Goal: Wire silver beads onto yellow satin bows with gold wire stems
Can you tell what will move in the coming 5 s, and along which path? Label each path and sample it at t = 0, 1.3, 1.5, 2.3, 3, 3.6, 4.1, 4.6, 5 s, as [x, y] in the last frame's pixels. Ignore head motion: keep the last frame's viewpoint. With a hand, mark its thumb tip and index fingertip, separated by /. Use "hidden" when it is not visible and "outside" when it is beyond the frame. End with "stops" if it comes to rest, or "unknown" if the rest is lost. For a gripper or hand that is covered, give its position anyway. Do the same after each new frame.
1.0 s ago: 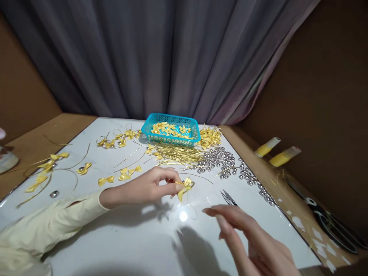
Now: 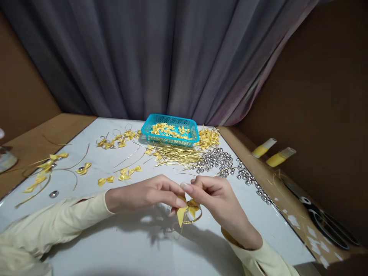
yellow satin bow with silver bead and gold loop: [187, 211] [188, 227] [188, 228] [191, 198] [191, 191] [194, 192] [193, 189] [186, 194] [182, 194]
left hand: [186, 205]/[181, 218] [189, 226]/[180, 235] [189, 227]/[180, 236] [191, 197]/[187, 206] [188, 194]/[189, 202] [191, 193]/[191, 208] [193, 193]/[188, 187] [182, 197]/[186, 194] [183, 199]/[183, 197]
right hand: [184, 186]/[203, 205] [255, 132]/[276, 165] [252, 133]/[273, 165] [241, 250]/[274, 262] [192, 206]/[186, 209] [193, 206]/[187, 212] [193, 202]/[186, 211] [183, 201]/[180, 214] [180, 200]/[177, 214]

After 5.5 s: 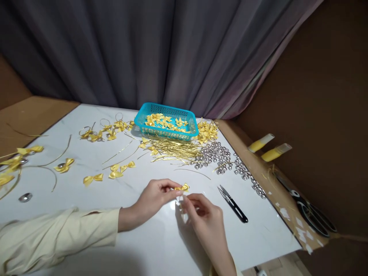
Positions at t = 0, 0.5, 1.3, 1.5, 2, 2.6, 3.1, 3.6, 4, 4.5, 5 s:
yellow satin bow with silver bead and gold loop: [182, 189] [183, 192] [179, 200] [180, 200] [179, 200] [179, 196] [178, 193] [182, 196] [186, 198] stops
thin pale thread: hidden [180, 210] [186, 197] [189, 198] [188, 205] [188, 214] hidden hidden hidden hidden [187, 219]
left hand: [184, 192]/[183, 192] [183, 195]/[185, 193] [177, 202]/[181, 199] [177, 202]/[178, 200] [176, 203]/[177, 204] [178, 201]/[171, 199] [179, 195]/[167, 191] [182, 200]/[179, 191] [183, 197]/[185, 196] [183, 202]/[184, 197] [185, 201]/[186, 197]
right hand: [185, 197]/[184, 203] [184, 200]/[188, 200] [186, 191]/[188, 201] [190, 195]/[195, 205] [182, 217]/[192, 231] [192, 202]/[196, 214] [175, 211]/[181, 208] [179, 208]/[173, 216] [182, 208]/[181, 227] [181, 207]/[181, 228] [189, 208]/[185, 216]

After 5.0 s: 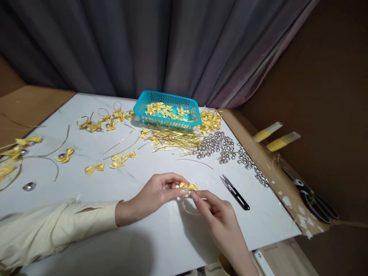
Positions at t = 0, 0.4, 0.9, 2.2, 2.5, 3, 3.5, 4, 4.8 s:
right hand: [192, 197]/[188, 204] [196, 192]/[189, 199] [199, 191]/[193, 201] [195, 194]/[199, 209] [183, 205]/[185, 207] [184, 199]/[183, 206] [190, 200]/[183, 208] [190, 201]/[182, 208] [187, 197]/[183, 208]

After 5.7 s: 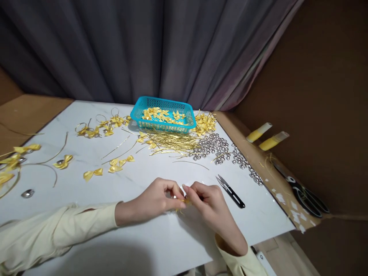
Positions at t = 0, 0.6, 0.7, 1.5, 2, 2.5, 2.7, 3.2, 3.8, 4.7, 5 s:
yellow satin bow with silver bead and gold loop: [184, 202] [184, 199] [185, 206] [184, 208] [185, 207] [178, 189] [177, 189] [176, 191] [180, 196] stops
black thread snips: [231, 192] [231, 192] [231, 192] [231, 192] [231, 192] [231, 192] [231, 192] [231, 192] [229, 190] [225, 186] [223, 184]
thin pale thread: hidden hidden [182, 186] [211, 180] [210, 174] hidden hidden hidden [185, 181] hidden hidden
left hand: [187, 205]/[178, 203] [187, 207]/[177, 203] [188, 210]/[178, 206] [188, 214]/[175, 209] [186, 214]/[175, 208] [176, 193]/[170, 198] [175, 192]/[170, 199] [174, 193]/[168, 199] [183, 201]/[185, 195] [183, 186]/[183, 193] [182, 184]/[182, 190]
right hand: [185, 187]/[196, 205] [185, 187]/[196, 205] [188, 184]/[200, 203] [238, 149]/[252, 174] [237, 150]/[233, 167] [190, 195]/[201, 193] [192, 200]/[190, 206] [202, 204]/[199, 211] [180, 170]/[183, 173] [220, 178]/[226, 183] [227, 188]/[224, 192]

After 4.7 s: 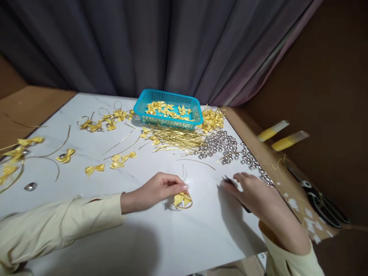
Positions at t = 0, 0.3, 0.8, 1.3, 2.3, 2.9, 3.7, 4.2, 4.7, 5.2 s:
yellow satin bow with silver bead and gold loop: [182, 199] [182, 198] [186, 196] [186, 192] [186, 176] [185, 179] [185, 179] [187, 181] [187, 185] [190, 186]
black thread snips: [235, 190] [232, 188] [208, 202] [200, 198] [195, 193] [194, 189] [192, 187] [192, 191] [228, 186] [238, 190]
left hand: [187, 188]/[187, 195] [186, 186]/[186, 192] [184, 187]/[181, 192] [183, 187]/[182, 192] [186, 176]/[181, 180] [184, 173]/[182, 176] [184, 173]/[180, 176] [183, 166]/[178, 170] [168, 149]/[168, 152] [187, 183]/[187, 182]
right hand: [227, 180]/[234, 186] [235, 191]/[232, 195] [199, 206]/[199, 202] [196, 201]/[195, 203] [192, 186]/[191, 185] [192, 185]/[190, 179] [197, 186]/[190, 180] [191, 191]/[186, 191] [221, 184]/[221, 185] [198, 189]/[195, 191]

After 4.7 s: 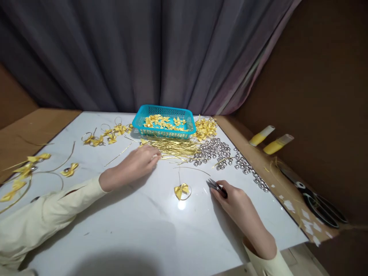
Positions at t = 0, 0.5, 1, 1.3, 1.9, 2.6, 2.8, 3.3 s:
yellow satin bow with silver bead and gold loop: [182, 190] [184, 191] [188, 193] [190, 195] [202, 203] [194, 189] [194, 188] [197, 195]
left hand: [164, 158]/[164, 161] [182, 189]/[183, 188] [185, 189]/[187, 195] [184, 191]/[185, 197] [199, 213]/[208, 193] [193, 188]/[198, 192] [193, 188]/[195, 192] [193, 194]/[196, 200]
right hand: [215, 189]/[217, 189] [193, 195]/[191, 196] [202, 194]/[203, 203] [202, 191]/[199, 195] [201, 183]/[203, 180] [203, 186]/[203, 188] [210, 188]/[206, 195] [207, 183]/[210, 196]

